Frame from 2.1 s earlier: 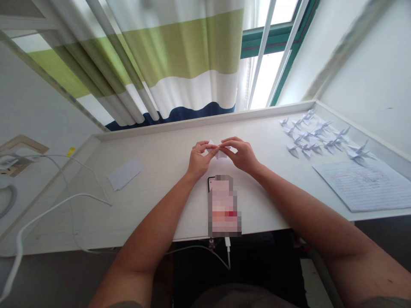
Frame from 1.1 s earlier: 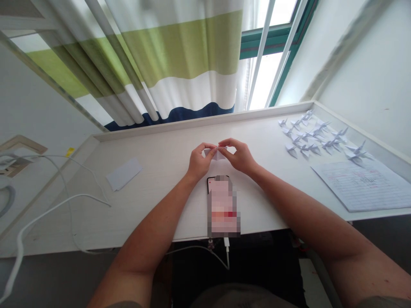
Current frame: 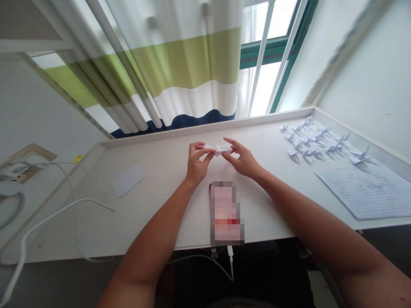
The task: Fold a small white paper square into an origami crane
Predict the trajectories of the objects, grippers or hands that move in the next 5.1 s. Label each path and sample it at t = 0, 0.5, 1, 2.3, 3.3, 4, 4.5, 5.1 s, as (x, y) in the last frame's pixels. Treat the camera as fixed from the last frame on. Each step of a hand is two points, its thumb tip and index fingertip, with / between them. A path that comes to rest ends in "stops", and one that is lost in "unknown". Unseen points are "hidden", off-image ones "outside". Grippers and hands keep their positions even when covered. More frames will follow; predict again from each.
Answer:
right hand: (221, 154)/(221, 139) (222, 151)/(220, 148) (220, 151)/(219, 148) (216, 157)/(213, 151) (213, 159)/(213, 153) (216, 154)/(220, 154) (219, 152)/(221, 151) (220, 151)/(222, 150)

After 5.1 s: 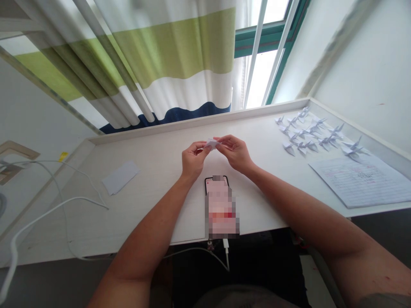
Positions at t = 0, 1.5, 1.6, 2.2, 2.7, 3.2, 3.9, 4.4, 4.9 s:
small folded white paper: (211, 145) (212, 144) (212, 144) (212, 145) (215, 147) (221, 152) (219, 149) stops
left hand: (213, 145)/(210, 146) (213, 147)/(211, 147) (212, 148)/(210, 147) (217, 148)/(208, 145) (221, 150)/(221, 154) (226, 157)/(225, 160) (223, 153)/(224, 155) (219, 147)/(223, 153) (221, 149)/(217, 157)
right hand: (215, 145)/(217, 144) (216, 146)/(217, 138) (215, 146)/(216, 139) (213, 147)/(214, 139) (214, 147)/(217, 142) (213, 148)/(215, 147) (217, 141)/(218, 149) (221, 136)/(219, 154) (216, 145)/(221, 155)

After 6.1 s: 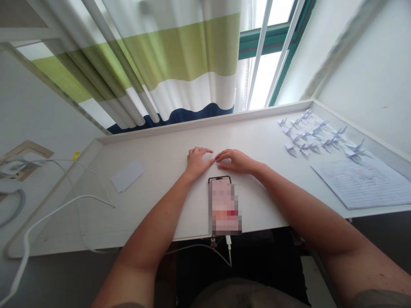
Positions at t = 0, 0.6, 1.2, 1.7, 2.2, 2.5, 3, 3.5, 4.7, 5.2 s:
small folded white paper: (212, 159) (215, 159) (216, 158) (216, 151) (214, 152) (218, 158) (215, 155) (216, 161) stops
left hand: (214, 160)/(213, 154) (214, 162)/(215, 159) (212, 160)/(212, 163) (211, 154)/(212, 156) (214, 152)/(211, 155) (220, 157)/(216, 162) (215, 154)/(213, 159) (212, 161)/(213, 162) (210, 163)/(209, 161) (210, 162)/(210, 159)
right hand: (218, 166)/(215, 166) (220, 161)/(217, 165) (217, 161)/(216, 158) (217, 149)/(218, 154) (215, 156)/(219, 159) (214, 152)/(217, 157) (221, 153)/(214, 148) (219, 166)/(214, 167) (218, 159)/(217, 162) (217, 158)/(217, 158)

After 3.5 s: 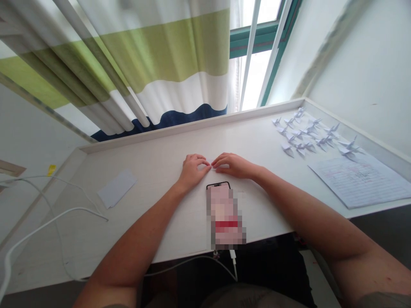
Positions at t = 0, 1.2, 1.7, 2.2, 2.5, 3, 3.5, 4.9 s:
small folded white paper: (213, 166) (209, 164) (210, 163) (209, 160) (210, 159) (210, 159) (210, 158) (212, 165)
right hand: (216, 171)/(211, 172) (215, 163)/(214, 166) (214, 163)/(214, 163) (211, 160)/(211, 156) (207, 162)/(210, 156) (210, 157)/(211, 162) (212, 157)/(211, 151) (212, 162)/(213, 164)

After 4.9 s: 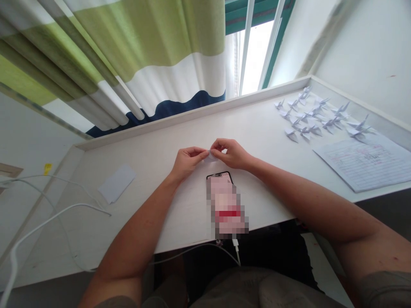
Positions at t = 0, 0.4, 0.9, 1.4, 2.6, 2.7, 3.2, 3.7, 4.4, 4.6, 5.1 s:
small folded white paper: (211, 155) (209, 152) (202, 146) (205, 147) (208, 152) (207, 152) (201, 149) (206, 150) (211, 146) (212, 145) (210, 148)
left hand: (212, 152)/(208, 154) (210, 149)/(206, 150) (200, 142)/(197, 143) (207, 147)/(200, 141) (212, 153)/(205, 148) (210, 152)/(205, 147) (204, 147)/(195, 141) (206, 145)/(204, 147) (210, 154)/(208, 154) (211, 152)/(210, 153) (213, 152)/(211, 154)
right hand: (211, 152)/(212, 154) (204, 153)/(211, 153) (206, 154)/(210, 152) (208, 147)/(210, 145) (211, 147)/(209, 149) (211, 148)/(208, 148) (208, 158)/(209, 150) (207, 149)/(212, 151) (213, 153)/(213, 156) (214, 152)/(214, 155) (212, 156)/(211, 158)

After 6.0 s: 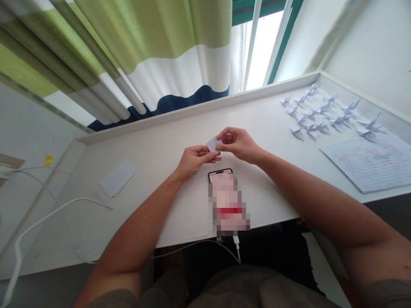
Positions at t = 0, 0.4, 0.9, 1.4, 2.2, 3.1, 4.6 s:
small folded white paper: (214, 145) (213, 145) (212, 146) (212, 147) (212, 145) (214, 147) (217, 154)
left hand: (220, 153)/(218, 152) (219, 155)/(216, 152) (218, 157)/(215, 153) (210, 151)/(217, 155) (219, 154)/(217, 158) stops
right hand: (213, 149)/(219, 141) (213, 150)/(220, 137) (212, 146)/(216, 141) (211, 145)/(215, 149) (212, 143)/(215, 148) (210, 152)/(217, 155) (213, 150)/(210, 148)

